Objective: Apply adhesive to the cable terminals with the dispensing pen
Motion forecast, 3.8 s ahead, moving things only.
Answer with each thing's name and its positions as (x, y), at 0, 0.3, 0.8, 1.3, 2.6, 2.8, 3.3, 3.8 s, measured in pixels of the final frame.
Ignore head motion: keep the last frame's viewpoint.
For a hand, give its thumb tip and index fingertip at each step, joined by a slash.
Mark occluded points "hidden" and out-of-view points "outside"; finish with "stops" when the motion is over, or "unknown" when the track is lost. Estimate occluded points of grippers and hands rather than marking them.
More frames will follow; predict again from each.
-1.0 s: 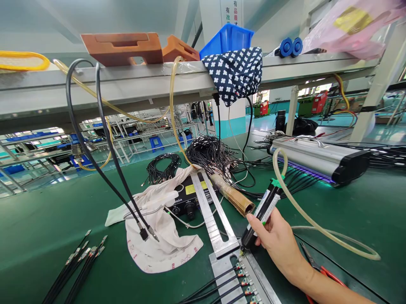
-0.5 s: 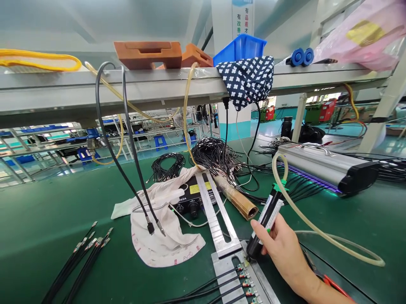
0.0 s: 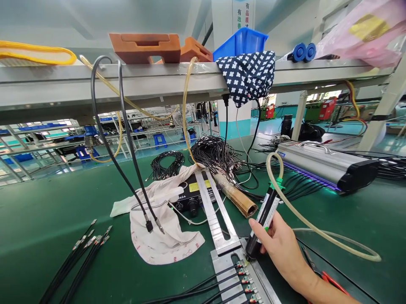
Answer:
black adhesive dispensing pen: (263, 220) (263, 223) (264, 220) (268, 225) (267, 222) (272, 222) (276, 231) (274, 234)
right hand: (250, 220)/(256, 221) (250, 220)/(256, 222) (251, 217)/(258, 221) (254, 221)/(264, 228) (253, 220)/(261, 224) (258, 219)/(268, 227) (259, 227)/(269, 234) (257, 229)/(268, 235)

